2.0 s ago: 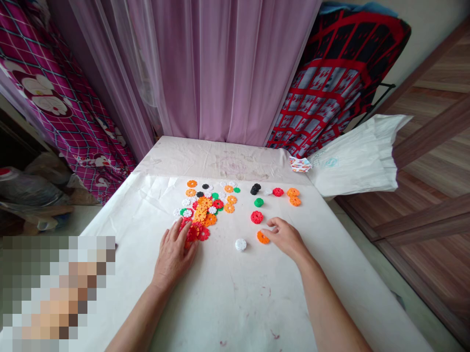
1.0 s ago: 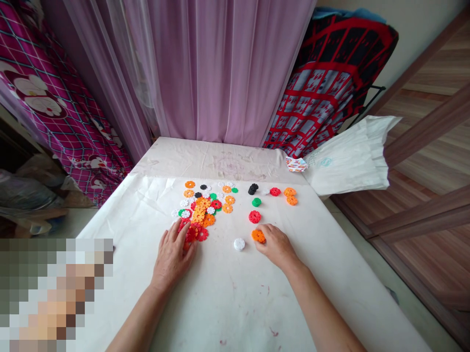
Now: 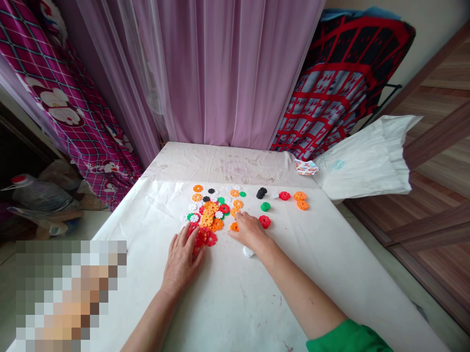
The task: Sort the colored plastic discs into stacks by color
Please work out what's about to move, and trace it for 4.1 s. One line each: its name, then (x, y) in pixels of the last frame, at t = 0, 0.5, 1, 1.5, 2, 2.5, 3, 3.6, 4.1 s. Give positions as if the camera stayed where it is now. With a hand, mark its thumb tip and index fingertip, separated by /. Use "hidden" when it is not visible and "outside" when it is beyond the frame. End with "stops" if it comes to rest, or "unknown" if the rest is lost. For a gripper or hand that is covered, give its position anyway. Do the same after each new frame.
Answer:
orange plastic disc: (238, 204) (237, 203) (239, 204) (235, 225) hidden hidden hidden hidden hidden
orange plastic disc: (234, 212) (234, 212) (234, 212) (234, 212) (234, 212) (237, 212) (233, 227) hidden hidden
right hand: (230, 230)/(235, 221) (240, 210)/(238, 205) (239, 208)/(238, 200) (237, 231)/(229, 218) (241, 212)/(241, 211) (237, 216)/(239, 209) (230, 234)/(227, 223) (238, 232)/(232, 228) (224, 225)/(215, 219)

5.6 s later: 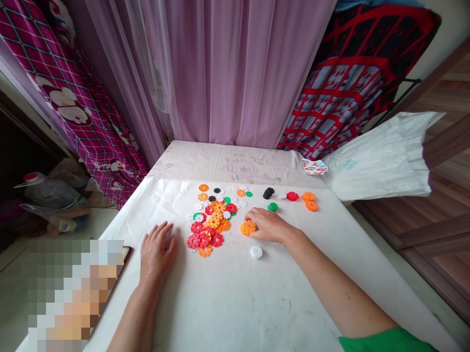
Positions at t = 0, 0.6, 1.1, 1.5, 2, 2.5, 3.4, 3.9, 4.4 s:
stack of orange discs: (246, 230) (246, 228) hidden hidden hidden (244, 230) (243, 230) (284, 217) (323, 217)
orange plastic disc: hidden hidden (214, 205) (214, 205) (213, 206) (249, 225) hidden hidden hidden
right hand: (253, 232)/(246, 224) (248, 234)/(243, 227) (222, 225)/(212, 224) (217, 230)/(208, 221) (216, 232)/(209, 222) (251, 232)/(246, 222) (247, 236)/(240, 229) (283, 225)/(278, 217) (321, 223)/(321, 218)

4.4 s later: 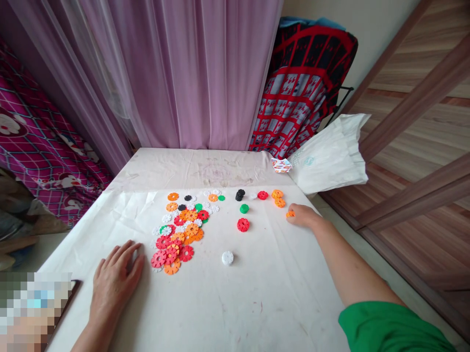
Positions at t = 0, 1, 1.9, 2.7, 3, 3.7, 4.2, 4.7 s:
red plastic disc: hidden hidden hidden (182, 250) (182, 249) (171, 263) stops
left hand: (138, 254)/(139, 245) (140, 255)/(141, 244) (174, 243)/(176, 233) (178, 254)/(179, 241) (185, 253)/(182, 239) (159, 262)/(150, 247) (159, 257)/(155, 250) (174, 268)/(169, 250)
right hand: (289, 218)/(289, 214) (292, 232)/(296, 224) (272, 235)/(267, 228) (269, 237)/(264, 232) (266, 231)/(261, 227) (263, 231)/(258, 228) stops

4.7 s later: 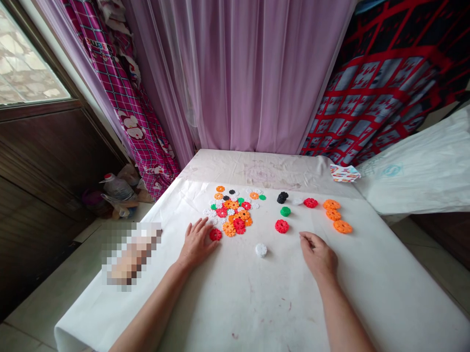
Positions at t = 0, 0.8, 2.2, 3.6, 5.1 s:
red plastic disc: (215, 235) (235, 246) (287, 224) hidden hidden
left hand: (216, 241)/(214, 227) (236, 252)/(233, 241) (201, 220)/(200, 213) stops
right hand: (304, 238)/(299, 234) (304, 238)/(301, 235) (288, 228)/(288, 222) (239, 228)/(235, 222) (239, 232)/(242, 230)

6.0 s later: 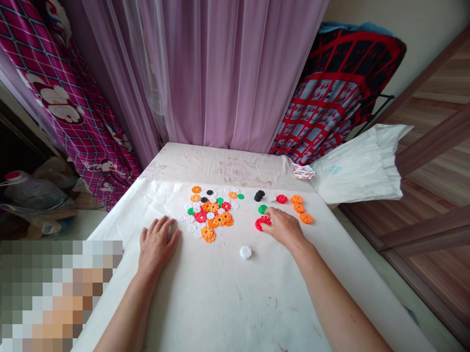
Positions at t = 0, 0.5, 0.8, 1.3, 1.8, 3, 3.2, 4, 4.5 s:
stack of red discs: (260, 225) (262, 224) (262, 225) (283, 211) (286, 205) stops
right hand: (265, 222)/(266, 215) (262, 229)/(261, 213) (261, 227)/(263, 211) (281, 213)/(289, 205) (282, 207)/(291, 205) (290, 222)/(291, 216) (278, 225)/(274, 223) (214, 193)/(221, 187) (194, 193)/(194, 185)

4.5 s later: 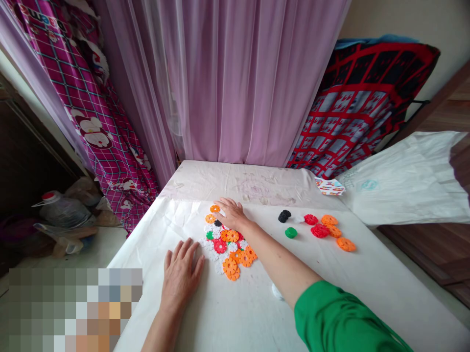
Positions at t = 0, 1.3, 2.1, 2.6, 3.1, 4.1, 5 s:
stack of white discs: (276, 290) (276, 289) (302, 239) (304, 242) (301, 232) (304, 229) (299, 228)
left hand: (199, 256)/(198, 243) (221, 277)/(210, 243) (221, 276)/(211, 244) stops
right hand: (214, 214)/(213, 204) (274, 291)/(266, 280) (298, 239)/(297, 233) (313, 256)/(305, 250) (308, 245)/(299, 238) (302, 239)/(293, 232) (309, 242)/(301, 235)

